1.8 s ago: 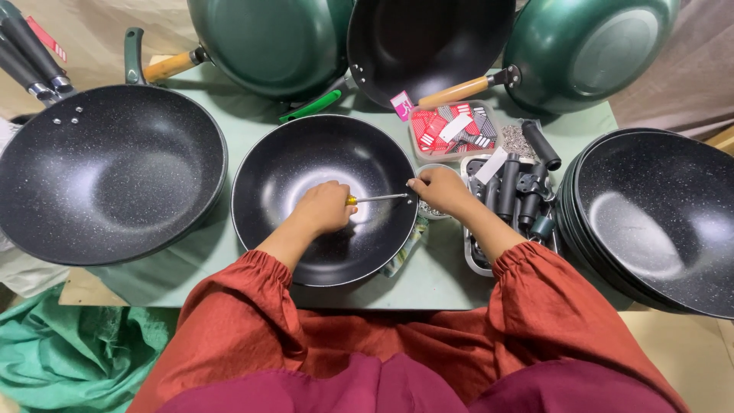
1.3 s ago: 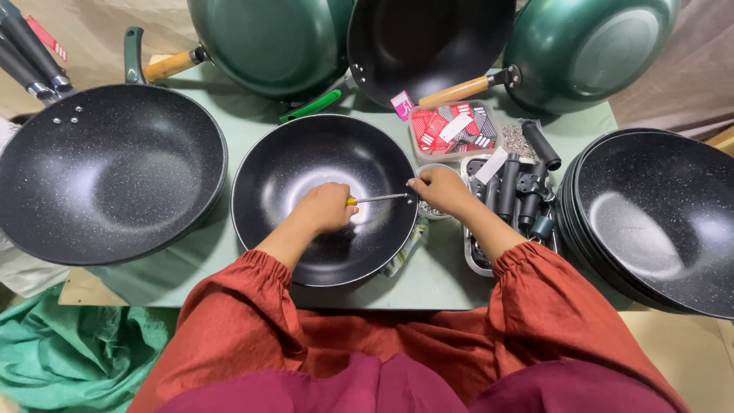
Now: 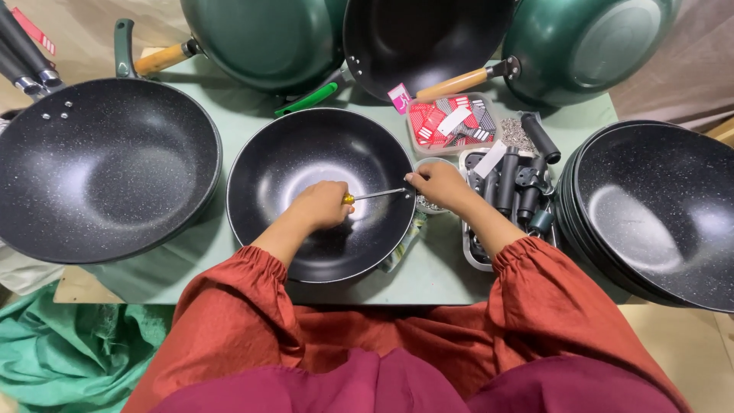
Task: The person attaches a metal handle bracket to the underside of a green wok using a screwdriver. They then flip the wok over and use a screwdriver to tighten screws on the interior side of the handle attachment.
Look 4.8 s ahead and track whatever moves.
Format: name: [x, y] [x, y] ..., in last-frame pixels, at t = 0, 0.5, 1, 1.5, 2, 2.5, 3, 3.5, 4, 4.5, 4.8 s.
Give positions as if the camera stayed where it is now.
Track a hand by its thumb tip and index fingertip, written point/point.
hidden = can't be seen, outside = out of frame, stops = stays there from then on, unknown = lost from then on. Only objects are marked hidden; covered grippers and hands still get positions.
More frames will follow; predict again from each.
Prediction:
left hand: [350, 209]/[341, 201] [351, 213]/[343, 205] [351, 207]/[342, 200] [351, 210]/[342, 199] [351, 212]/[342, 202] [347, 214]/[342, 203] [350, 220]/[344, 209] stops

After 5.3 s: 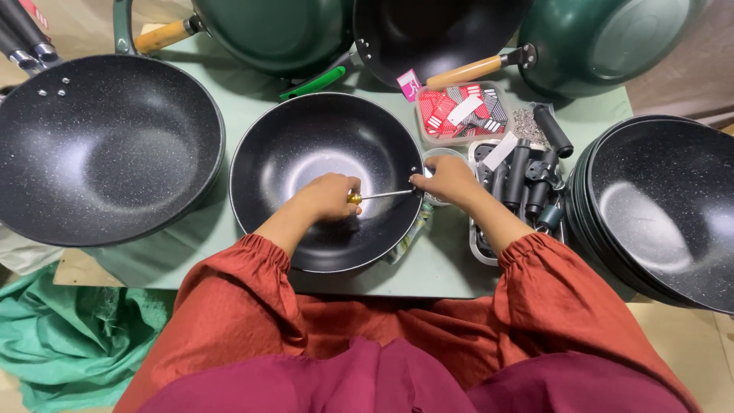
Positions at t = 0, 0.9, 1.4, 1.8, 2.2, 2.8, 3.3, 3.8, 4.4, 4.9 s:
right hand: [413, 180]/[427, 176] [421, 159]/[424, 177] [420, 161]/[423, 178] [421, 161]/[425, 176] [420, 161]/[425, 178] [420, 162]/[424, 179] [420, 162]/[426, 181] [418, 165]/[426, 182] [418, 166]/[425, 181] [415, 172]/[426, 180]

